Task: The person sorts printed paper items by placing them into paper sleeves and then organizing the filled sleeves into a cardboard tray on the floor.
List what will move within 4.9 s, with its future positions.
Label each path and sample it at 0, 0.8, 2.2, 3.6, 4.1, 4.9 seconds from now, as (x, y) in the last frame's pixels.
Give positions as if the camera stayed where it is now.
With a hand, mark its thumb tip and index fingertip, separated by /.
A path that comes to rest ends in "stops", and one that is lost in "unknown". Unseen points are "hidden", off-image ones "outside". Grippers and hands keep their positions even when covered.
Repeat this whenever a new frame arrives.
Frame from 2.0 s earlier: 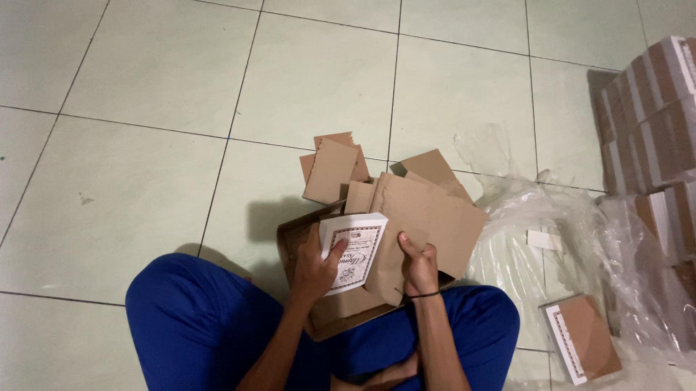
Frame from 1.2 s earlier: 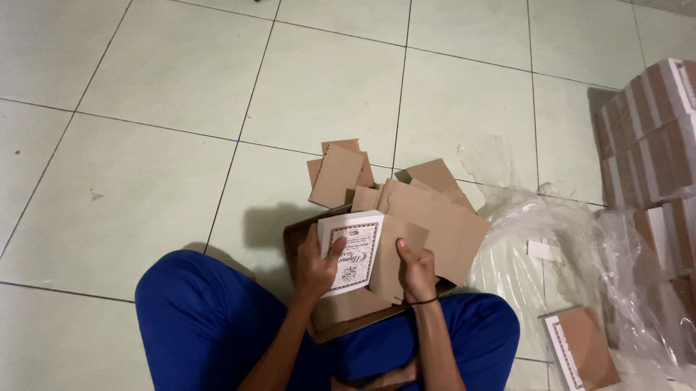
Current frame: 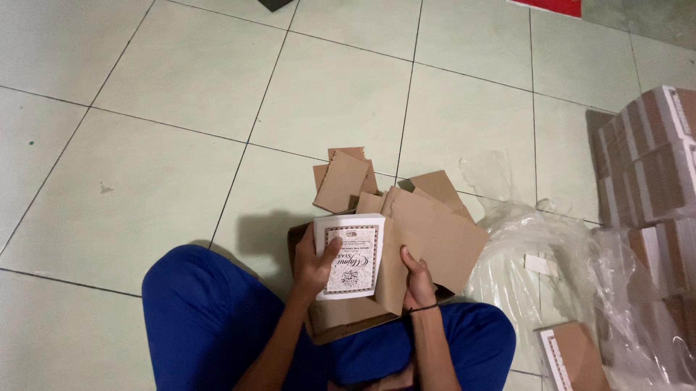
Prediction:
white printed booklet: (348, 256) (340, 251) (331, 244) (339, 251) (338, 251) (323, 248)
brown paper sheet: (396, 266) (397, 254) (390, 233) (401, 251) stops
left hand: (342, 243)/(333, 243) (330, 237)/(319, 237) (317, 232)/(308, 231) (329, 241)/(321, 234) (329, 239)/(321, 232) (311, 241)/(303, 229)
right hand: (401, 245)/(406, 255) (392, 254)/(392, 259) (378, 262)/(377, 256) (386, 259)/(393, 252) (388, 262)/(392, 250) (392, 269)/(399, 260)

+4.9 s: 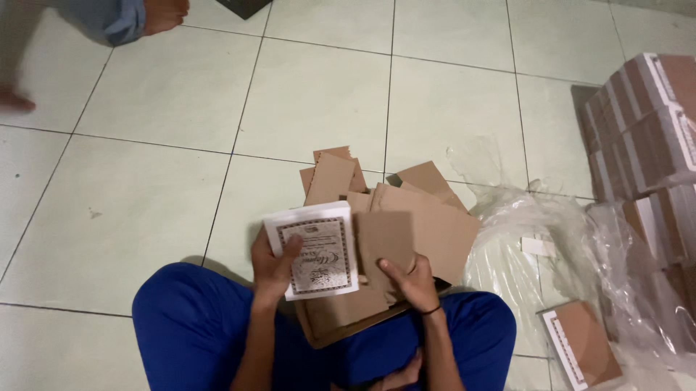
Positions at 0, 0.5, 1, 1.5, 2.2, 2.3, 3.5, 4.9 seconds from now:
white printed booklet: (313, 251) (367, 288) (352, 260) (355, 258) (355, 262) (354, 262) (343, 260) (334, 255)
brown paper sheet: (386, 250) (352, 223) stops
brown paper sheet: hidden (375, 271) (369, 258) (375, 254) (396, 273) (394, 272) (393, 259) (390, 251)
left hand: (299, 245)/(292, 234) (351, 299)/(367, 289) (350, 254)/(344, 241) (352, 254)/(343, 245) (355, 255)/(340, 244) (354, 253)/(339, 243) (343, 247)/(327, 253) (330, 242)/(318, 250)
right hand: (385, 264)/(392, 254) (398, 267)/(382, 265) (384, 282)/(376, 263) (368, 278)/(385, 242) (407, 247)/(402, 261) (408, 247)/(402, 260) (392, 247)/(390, 259) (387, 256)/(381, 262)

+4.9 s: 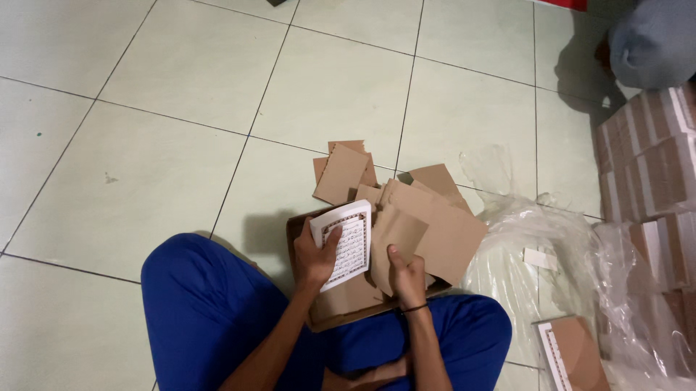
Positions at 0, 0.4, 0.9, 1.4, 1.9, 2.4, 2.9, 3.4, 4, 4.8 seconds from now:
white printed booklet: (343, 244) (342, 244) (337, 241) (336, 239) (332, 237) (329, 234) (312, 225) (344, 248) (427, 291) outside
brown paper sheet: (397, 248) (399, 247) (397, 238) (400, 234) (400, 232) (399, 227) (411, 226) (411, 204) stops
left hand: (340, 231)/(328, 238) (338, 230)/(326, 233) (333, 229)/(321, 227) (331, 227)/(320, 223) (326, 227)/(315, 224) (321, 224)/(311, 226) (299, 215)/(288, 222) (332, 234)/(323, 240) (405, 290)/(394, 275) outside
right hand: (393, 253)/(386, 258) (396, 250)/(389, 253) (378, 252)/(384, 261) (393, 248)/(389, 260) (399, 247)/(400, 262) (392, 252)/(390, 257) (411, 255)/(422, 259) (351, 280)/(372, 243) (424, 304)/(425, 283) outside

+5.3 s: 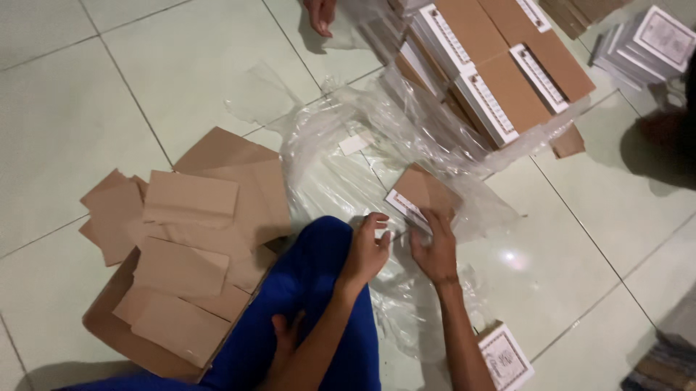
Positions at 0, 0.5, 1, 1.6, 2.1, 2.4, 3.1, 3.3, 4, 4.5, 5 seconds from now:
white printed booklet with brown cover: (424, 201) (421, 211) (404, 214) (330, 192) (167, 293) (188, 284) (192, 290) (184, 286) (217, 291) (186, 262) (176, 286)
brown paper sheet: hidden hidden hidden hidden hidden hidden hidden hidden (203, 287) (191, 279) (176, 271)
left hand: (393, 242)/(392, 225) (397, 246)/(397, 233) (393, 251)/(392, 240) (226, 274)/(195, 227) (133, 294)/(148, 285) (138, 288)/(139, 275) (174, 284)/(160, 279) (157, 287)/(144, 283) (212, 326)/(198, 311) (168, 304)/(153, 284) (145, 295)/(154, 295)
right hand: (419, 235)/(425, 215) (406, 219)/(440, 190) (398, 221)/(424, 209) (318, 210)/(351, 209) (156, 318)/(156, 272) (224, 264)/(215, 246) (197, 256)/(197, 263) (211, 230)/(197, 246) (223, 263)/(222, 250) (224, 244)/(211, 247) (179, 293)/(182, 252)

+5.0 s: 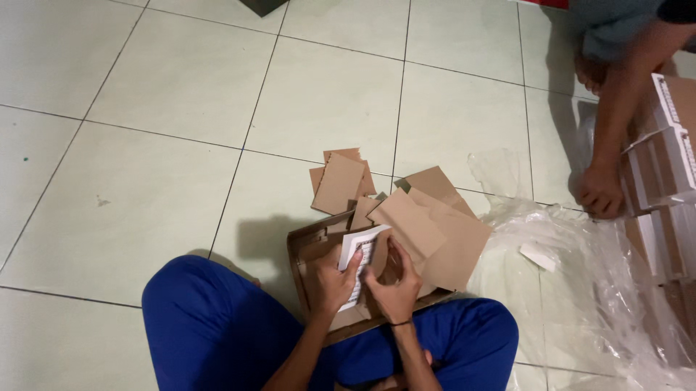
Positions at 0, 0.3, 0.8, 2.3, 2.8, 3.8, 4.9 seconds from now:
white printed booklet with brown cover: (362, 264) (363, 268) (358, 276) (355, 271) (352, 267) (345, 262) (341, 261)
brown paper sheet: (381, 256) (402, 272) (404, 279) (400, 276) (400, 269) (398, 259) (392, 251)
left hand: (358, 258)/(355, 261) (369, 257)/(355, 256) (360, 255)/(345, 248) (358, 261)/(336, 242) (355, 258)/(335, 239) (346, 252)/(334, 240) (338, 247)/(329, 246)
right hand: (371, 273)/(394, 246) (398, 263)/(400, 257) (406, 252)/(406, 273) (407, 253)/(404, 263) (390, 257)/(390, 266) (389, 268)/(388, 265) (390, 258)/(391, 278)

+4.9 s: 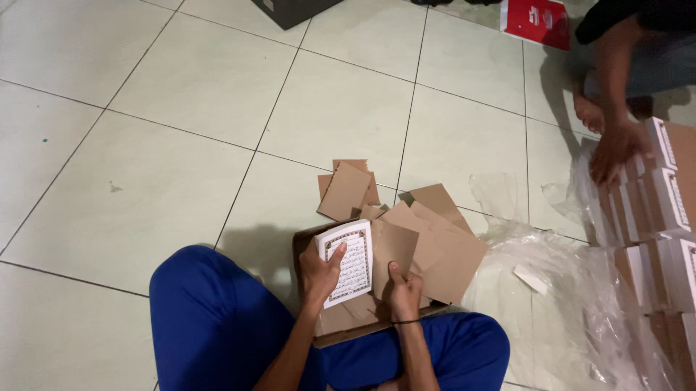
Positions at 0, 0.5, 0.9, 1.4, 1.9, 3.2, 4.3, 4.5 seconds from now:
white printed booklet with brown cover: (345, 263) (343, 260) (340, 257) (343, 256) (342, 257) (345, 256) (372, 282) (380, 264)
brown paper sheet: (394, 257) (397, 260) (385, 245) (390, 244) (399, 244) (411, 241) (390, 218) (390, 218)
left hand: (344, 248)/(334, 247) (340, 248)/(333, 245) (337, 247)/(328, 243) (339, 248)/(331, 246) (340, 246)/(329, 246) (342, 249)/(331, 248) (370, 302)/(380, 295) (357, 282)/(364, 261)
right hand: (392, 265)/(392, 283) (399, 269)/(395, 269) (382, 270)/(384, 290) (389, 267)/(396, 293) (396, 262)/(392, 273) (393, 264)/(394, 268) (407, 280)/(394, 275) (402, 290)/(394, 262)

